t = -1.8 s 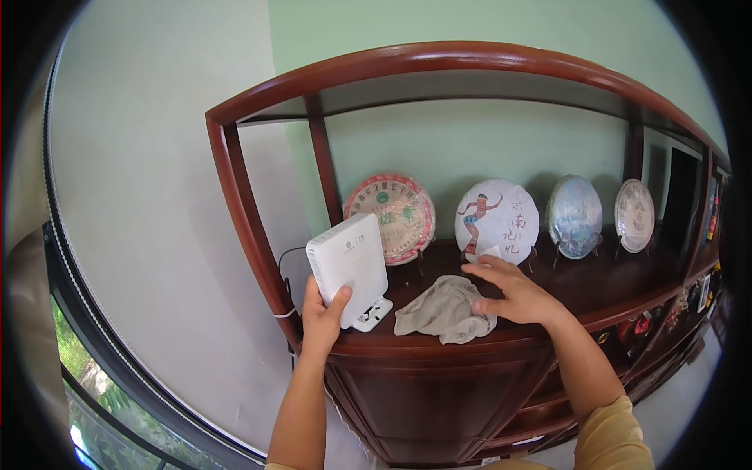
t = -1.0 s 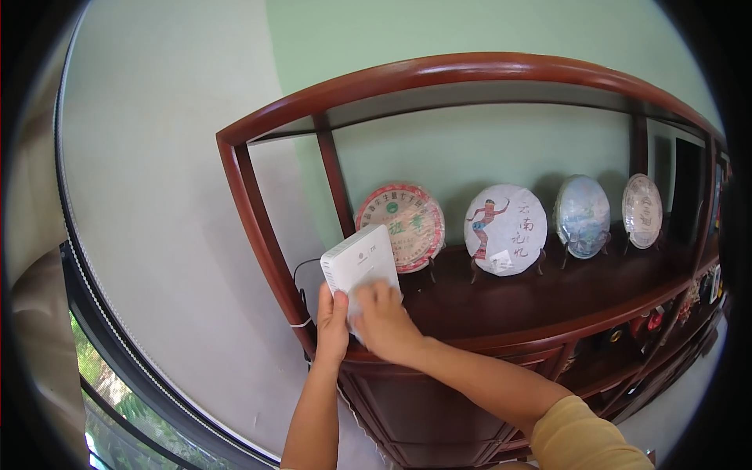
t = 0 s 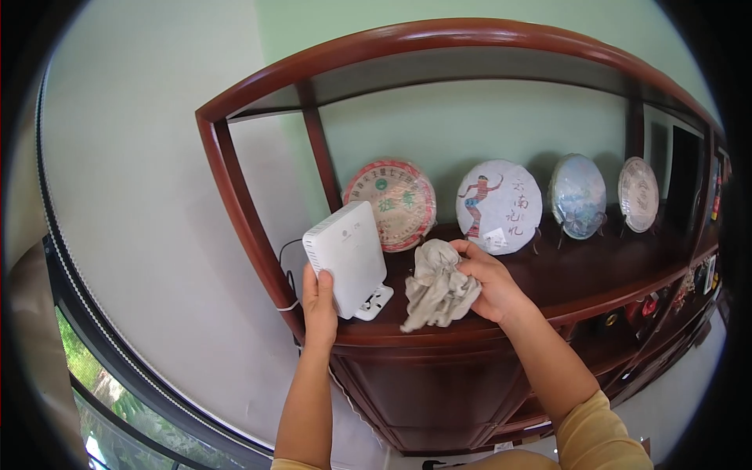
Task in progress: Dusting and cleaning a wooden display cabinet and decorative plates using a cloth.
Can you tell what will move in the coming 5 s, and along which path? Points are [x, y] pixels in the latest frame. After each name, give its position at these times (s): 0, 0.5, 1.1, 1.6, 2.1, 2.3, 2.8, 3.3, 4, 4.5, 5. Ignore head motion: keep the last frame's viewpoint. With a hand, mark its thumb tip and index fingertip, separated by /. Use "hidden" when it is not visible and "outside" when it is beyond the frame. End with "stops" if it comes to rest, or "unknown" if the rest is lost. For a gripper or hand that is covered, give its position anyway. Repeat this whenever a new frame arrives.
grey cleaning cloth: [439, 284] [450, 294] [384, 256] [348, 309] [399, 254] [391, 257] [360, 274] [401, 219] [284, 290] [381, 239] [392, 241]
left hand: [324, 270]/[327, 254] [324, 269]/[328, 252] [329, 272]/[332, 254] [319, 268]/[327, 255] [320, 268]/[325, 252] [322, 269]/[321, 251] [322, 270]/[326, 254] [331, 271]/[319, 248] [343, 279]/[320, 252] [337, 275]/[323, 248] [334, 273]/[322, 249]
right hand: [456, 268]/[443, 249] [447, 312]/[450, 285] [386, 261]/[387, 244] [343, 299]/[346, 287] [399, 245]/[397, 233] [390, 245]/[390, 239] [357, 290]/[368, 269] [398, 219]/[412, 205] [300, 304]/[291, 267] [369, 256]/[372, 235] [397, 263]/[393, 241]

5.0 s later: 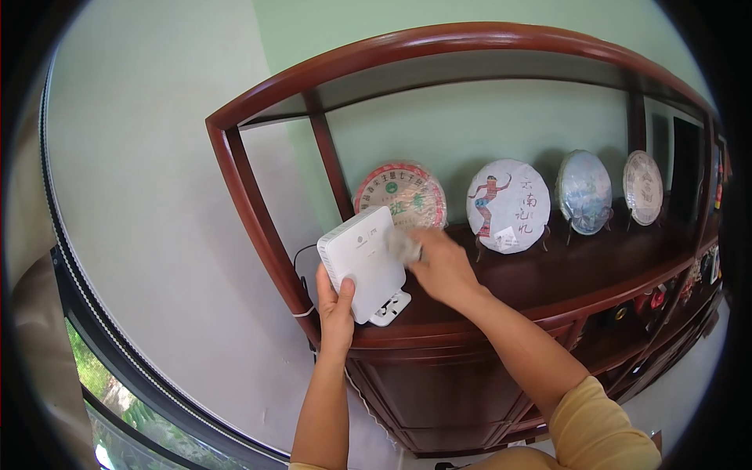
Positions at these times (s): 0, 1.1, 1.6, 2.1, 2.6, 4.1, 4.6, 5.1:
white router: [363, 263] [343, 256] [297, 226] [288, 220] [300, 216] [363, 264] stops
grey cleaning cloth: [403, 244] [446, 289] [365, 300] [332, 305] [349, 323] [666, 234] [592, 276] [422, 332]
white cable: hidden [351, 383] [351, 383] [351, 383] [351, 383] [351, 383] [349, 353] [379, 346]
left hand: [348, 278]/[334, 254] [336, 273]/[310, 251] [298, 252]/[266, 228] [285, 243]/[260, 220] [282, 245]/[254, 226] [362, 274]/[338, 255] [351, 346]/[334, 337] [370, 353]/[372, 352]
right hand: [409, 265]/[404, 244] [463, 303]/[448, 290] [377, 303]/[368, 294] [346, 308]/[340, 304] [368, 334]/[361, 322] [669, 241]/[668, 232] [602, 288]/[595, 272] [440, 341]/[419, 321]

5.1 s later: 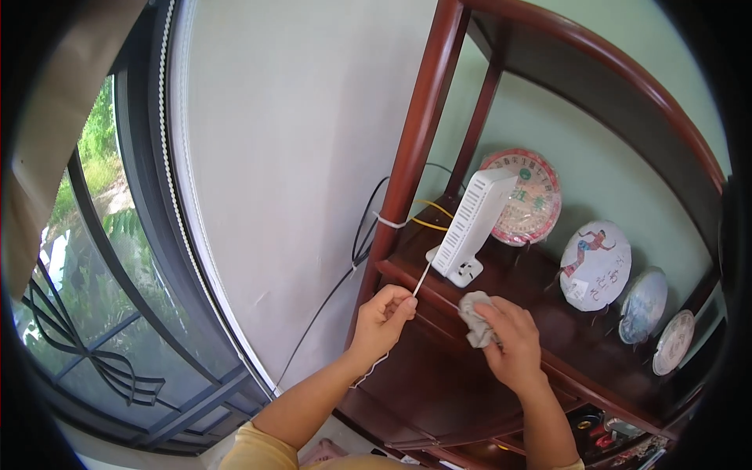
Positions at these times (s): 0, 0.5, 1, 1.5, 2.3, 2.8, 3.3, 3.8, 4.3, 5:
grey cleaning cloth: [477, 317] [466, 327] [436, 333] [456, 344] [429, 325] [427, 321] [417, 337] [394, 365] [379, 390] [425, 400]
white cable: [410, 301] [415, 333] [407, 339] [383, 364] [404, 368] [400, 356] [396, 349] [422, 308] [410, 353] [408, 349]
left hand: [412, 303]/[412, 303] [403, 338]/[411, 338] [383, 351]/[388, 357] [338, 381]/[348, 381] [373, 392]/[372, 390] [380, 329]/[388, 328] [427, 301]/[426, 308] [426, 299]/[420, 304] [410, 328]/[412, 327] [404, 352]/[400, 331]
right hand: [484, 336]/[485, 306] [465, 330]/[476, 301] [444, 327]/[444, 305] [466, 342]/[460, 318] [439, 322]/[444, 299] [422, 306]/[420, 302] [417, 325]/[413, 316] [389, 352]/[386, 344] [370, 388]/[368, 379] [413, 398]/[429, 380]

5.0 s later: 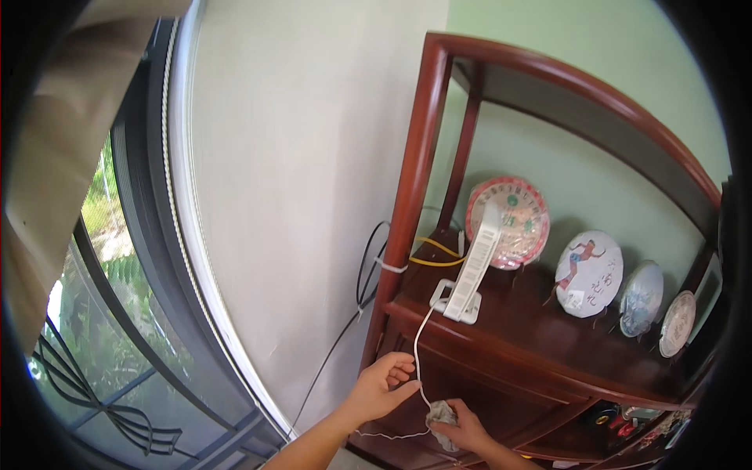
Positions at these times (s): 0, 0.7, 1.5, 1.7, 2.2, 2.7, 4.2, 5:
white router: [474, 266] [470, 250] [426, 268] [394, 261] [367, 265] [325, 332] [466, 269] [458, 264]
grey cleaning cloth: [443, 424] [568, 366] [599, 120] [688, 190] hidden hidden [605, 159] [676, 217]
left hand: [418, 383]/[413, 364] [472, 277]/[457, 262] [409, 304]/[397, 286] [370, 300]/[363, 288] [337, 323]/[330, 307] [310, 372]/[295, 346] [444, 293]/[429, 267] [436, 291]/[417, 266]
right hand: [431, 424]/[443, 405] [560, 386]/[570, 348] [621, 128]/[622, 102] [698, 196]/[704, 172] unknown

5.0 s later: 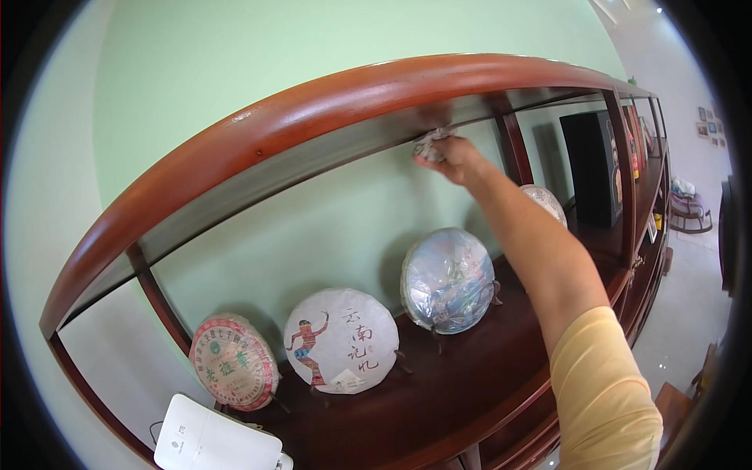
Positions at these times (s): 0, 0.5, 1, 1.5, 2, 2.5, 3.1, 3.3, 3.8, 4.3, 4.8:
white router: [216, 442] [223, 448] [234, 447] [236, 443] [234, 442] [229, 443] [233, 437] [228, 440] [228, 438] [228, 444] outside
grey cleaning cloth: [432, 146] [439, 141] [390, 156] [229, 226] [139, 286] [338, 178] [146, 285] [208, 249] [587, 110] [411, 148] [144, 275]
left hand: outside/[200, 458] outside/[208, 460] outside/[217, 457] outside/[225, 452] [243, 469]/[227, 452] [235, 467]/[222, 453] [228, 463]/[217, 446] [225, 463]/[214, 446] [223, 464]/[214, 447] [232, 469]/[216, 455] unknown
right hand: [432, 136]/[429, 130] [457, 127]/[450, 120] [401, 135]/[397, 129] [242, 210]/[234, 203] [152, 263]/[139, 259] [373, 157]/[354, 152] [183, 245]/[170, 244] [247, 199]/[233, 194] [592, 102]/[583, 94] [438, 122]/[428, 123] [160, 256]/[148, 244]

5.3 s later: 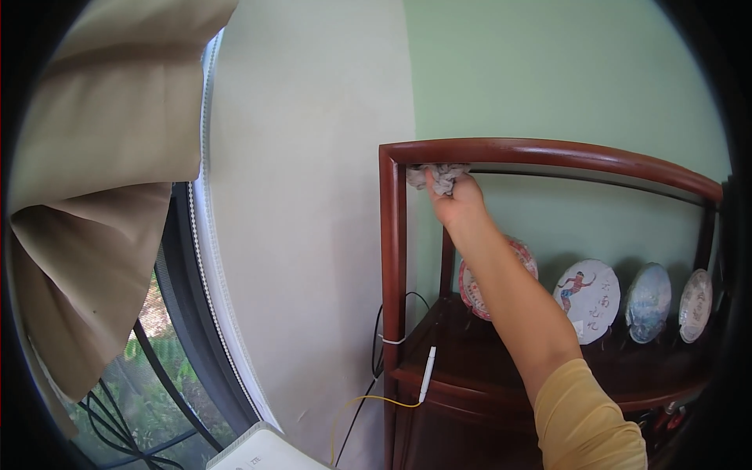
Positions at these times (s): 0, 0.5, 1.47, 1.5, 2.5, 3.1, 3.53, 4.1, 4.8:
white router: [266, 455] [293, 461] outside outside outside outside outside outside [287, 459]
grey cleaning cloth: [437, 177] [413, 194] [441, 311] [438, 313] [428, 339] [412, 372] [413, 379] [418, 377] [535, 398]
left hand: outside outside outside outside outside outside outside outside outside/[262, 460]
right hand: [456, 167]/[448, 156] [404, 217]/[405, 202] [427, 332]/[432, 315] [423, 331]/[429, 314] [431, 361]/[425, 349] [428, 388]/[414, 380] [428, 411]/[414, 396] [437, 396]/[419, 380] [547, 423]/[529, 416]

